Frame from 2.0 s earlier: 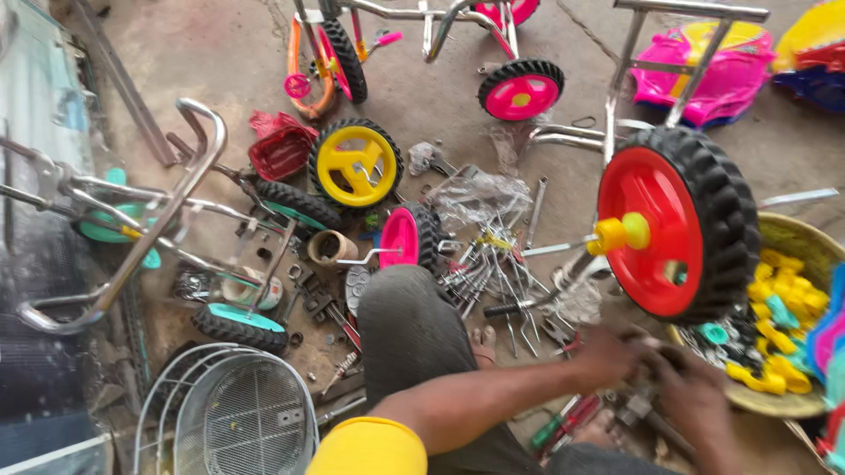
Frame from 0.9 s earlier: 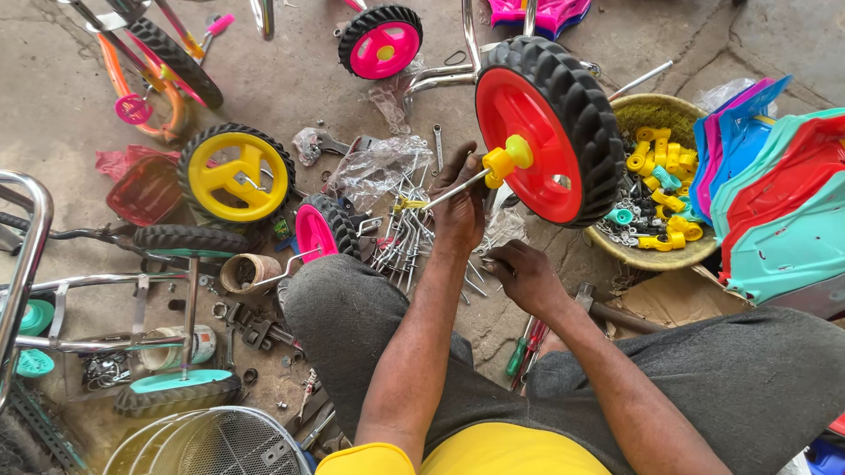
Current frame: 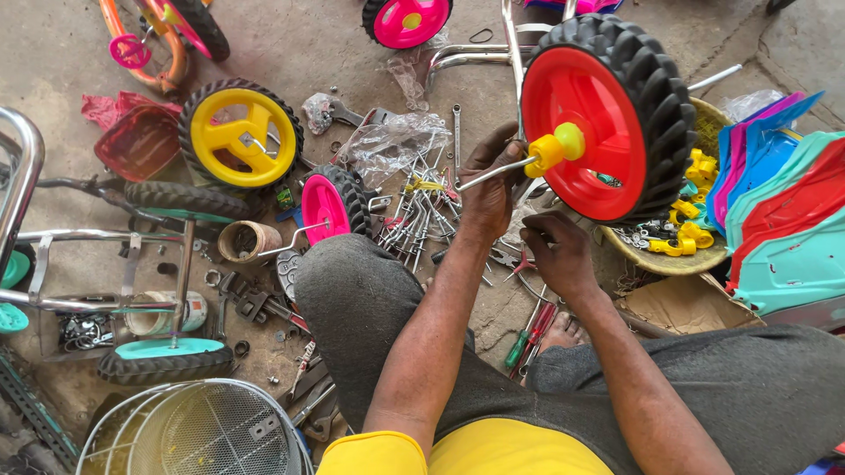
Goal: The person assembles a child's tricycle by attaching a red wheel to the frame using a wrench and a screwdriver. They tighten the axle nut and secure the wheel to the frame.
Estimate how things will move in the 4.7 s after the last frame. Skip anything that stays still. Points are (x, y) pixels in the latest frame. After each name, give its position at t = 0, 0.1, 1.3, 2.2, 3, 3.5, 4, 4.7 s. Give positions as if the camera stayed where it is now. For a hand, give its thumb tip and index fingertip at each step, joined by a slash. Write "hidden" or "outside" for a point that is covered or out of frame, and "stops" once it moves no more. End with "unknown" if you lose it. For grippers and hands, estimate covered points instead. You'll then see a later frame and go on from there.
chrome tricycle frame with red wheel: (578, 139) (580, 136) (572, 143) (565, 144) (560, 148) (546, 141) (552, 88) (481, 29)
left hand: (514, 149)/(513, 129) (513, 147)/(515, 126) (512, 151)/(522, 137) (511, 154)/(517, 157) (510, 171)/(518, 162) (503, 158)/(511, 149) (514, 99)/(532, 99) (444, 62)/(462, 47)
right hand: (526, 233)/(529, 221) (528, 233)/(529, 221) (519, 192)/(526, 173) (514, 199)/(519, 185) (513, 203)/(520, 187) (512, 202)/(516, 193) (546, 201)/(532, 198) (491, 181)/(483, 200)

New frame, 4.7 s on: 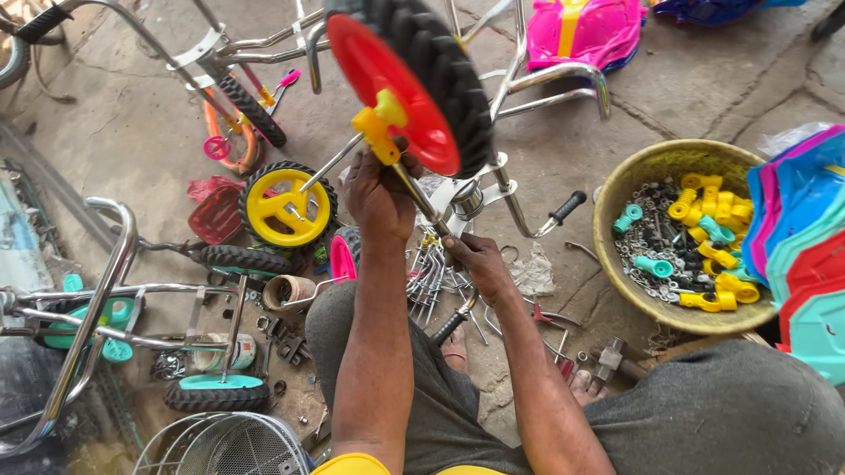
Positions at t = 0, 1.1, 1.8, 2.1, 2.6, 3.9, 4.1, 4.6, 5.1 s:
chrome tricycle frame with red wheel: (403, 112) (330, 152) (324, 151) (320, 156) (323, 155) (322, 150) (314, 151) (314, 152) (306, 160)
left hand: (365, 147)/(379, 132) (296, 175)/(313, 166) (296, 186)/(314, 173) (294, 187)/(308, 173) (294, 187)/(309, 171) (295, 187)/(309, 168) (307, 192)/(307, 171) (329, 177)/(324, 177) (320, 178)/(315, 183)
right hand: (445, 238)/(445, 255) (408, 247)/(425, 265) (407, 247)/(419, 264) (406, 248)/(419, 265) (404, 247)/(418, 263) stops

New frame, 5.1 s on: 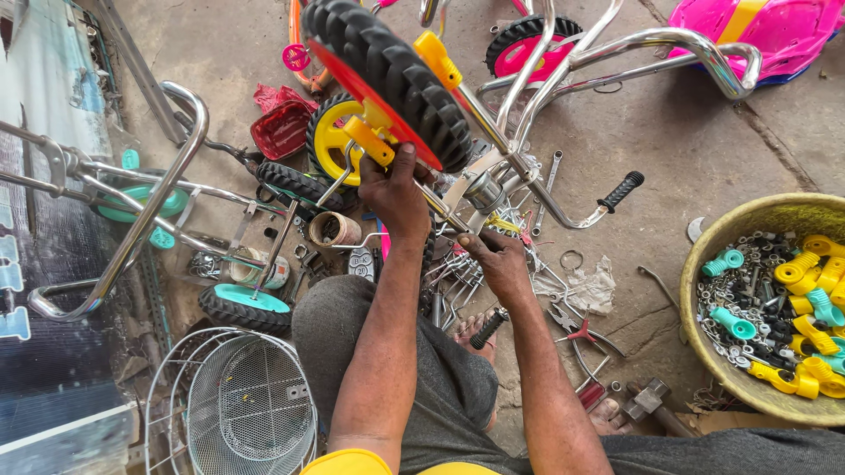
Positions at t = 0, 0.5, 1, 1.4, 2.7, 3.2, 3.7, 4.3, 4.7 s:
chrome tricycle frame with red wheel: (393, 116) (396, 116) (395, 115) (460, 114) (609, 142) (629, 181) (663, 191) (655, 180) (630, 175)
left hand: (406, 144)/(398, 147) (408, 143)/(396, 147) (406, 143)/(398, 147) (458, 163)/(455, 158) (560, 198)/(563, 192) (591, 236)/(611, 235) (621, 244)/(661, 246) (618, 232)/(649, 228) (597, 229)/(630, 224)
right hand: (461, 237)/(468, 252) (462, 237)/(467, 250) (463, 236)/(469, 250) (489, 238)/(488, 247) (555, 255)/(548, 246) (652, 303)/(658, 299) (709, 312)/(724, 294) (709, 314)/(713, 309) (693, 292)/(703, 293)

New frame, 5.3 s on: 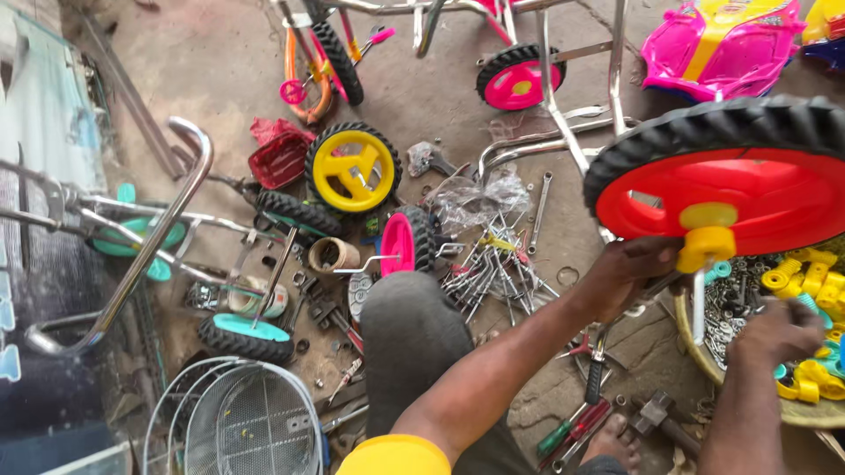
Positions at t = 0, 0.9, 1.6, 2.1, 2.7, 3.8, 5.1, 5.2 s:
chrome tricycle frame with red wheel: (706, 208) (721, 202) (691, 195) (689, 195) (691, 194) (681, 198) (612, 227) (598, 223)
left hand: (666, 254)/(690, 253) (671, 251)/(686, 233) (651, 241)/(668, 230) (651, 241)/(668, 232) (650, 240)/(663, 231) (644, 246)/(661, 232) (586, 248)/(604, 248) (559, 232)/(586, 241)
right hand: (774, 298)/(788, 297) (708, 268)/(718, 258) (696, 261)/(704, 250) (706, 251)/(688, 257) (713, 270)/(703, 250) (698, 260)/(688, 255) (796, 252)/(744, 220) (749, 243)/(705, 215)

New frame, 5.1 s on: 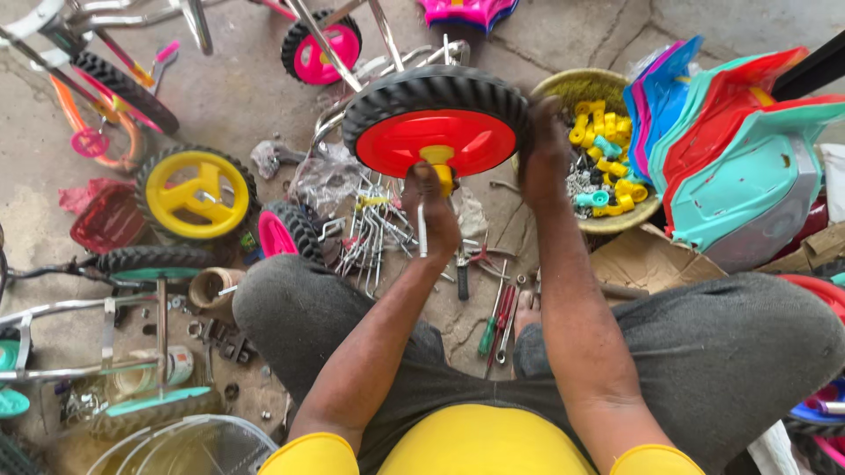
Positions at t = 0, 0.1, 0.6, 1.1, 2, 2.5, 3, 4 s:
chrome tricycle frame with red wheel: (436, 145) (422, 146) (421, 129) (396, 130) (340, 146) (282, 148) (296, 148) (297, 143)
small red-handled screwdriver: (482, 260) (482, 260) (482, 260) (482, 260) (482, 251) (481, 246) (428, 149) (373, 127)
left hand: (420, 170)/(442, 168) (395, 165)/(426, 168) (346, 107)/(376, 132) (346, 104)/(332, 79) (375, 189)/(378, 183) (283, 191)/(301, 175) (300, 194)/(310, 177) (306, 188)/(318, 174)
right hand: (559, 109)/(524, 102) (524, 113)/(495, 107) (464, 185)/(463, 152) (484, 160)/(486, 146) (396, 204)/(409, 215) (485, 241)/(500, 241) (446, 151)/(444, 159) (362, 159)/(365, 159)

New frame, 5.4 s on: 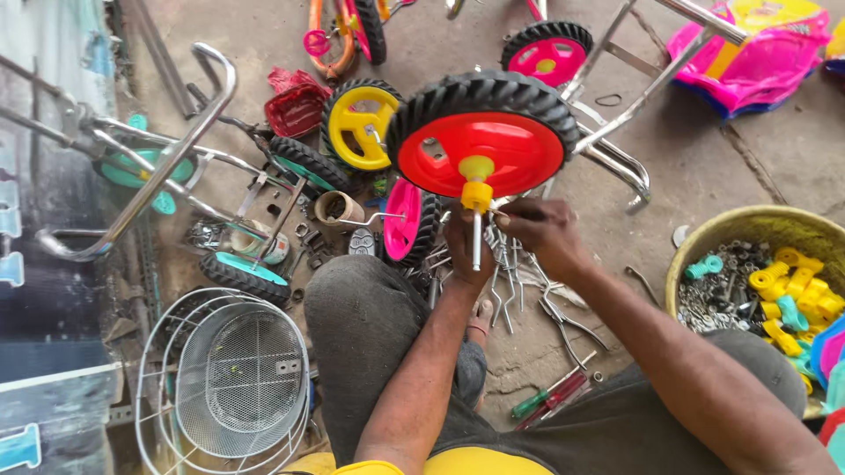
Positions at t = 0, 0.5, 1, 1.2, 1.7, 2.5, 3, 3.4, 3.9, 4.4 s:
chrome tricycle frame with red wheel: (479, 158) (487, 166) (492, 156) (480, 113) (457, 103) (414, 132) stops
small red-handled screwdriver: (512, 214) (519, 214) (533, 233) (532, 206) (647, 193) (637, 177) (643, 195) (642, 202) (653, 203) (646, 205)
left hand: (468, 215)/(482, 209) (475, 220)/(485, 207) (476, 209)/(491, 200) (462, 170)/(475, 175) (415, 136)/(453, 157) (377, 170)/(397, 165) (394, 160)/(384, 130) (400, 156)/(385, 141) (392, 183)/(403, 166) (390, 163)/(405, 152)
right hand: (503, 226)/(500, 217) (511, 230)/(501, 215) (517, 225)/(505, 206) (509, 201)/(505, 179) (626, 173)/(640, 149) (649, 167)/(644, 156) (657, 184)/(649, 160) (661, 191)/(650, 160) (661, 198)/(653, 172) (659, 197)/(652, 171)

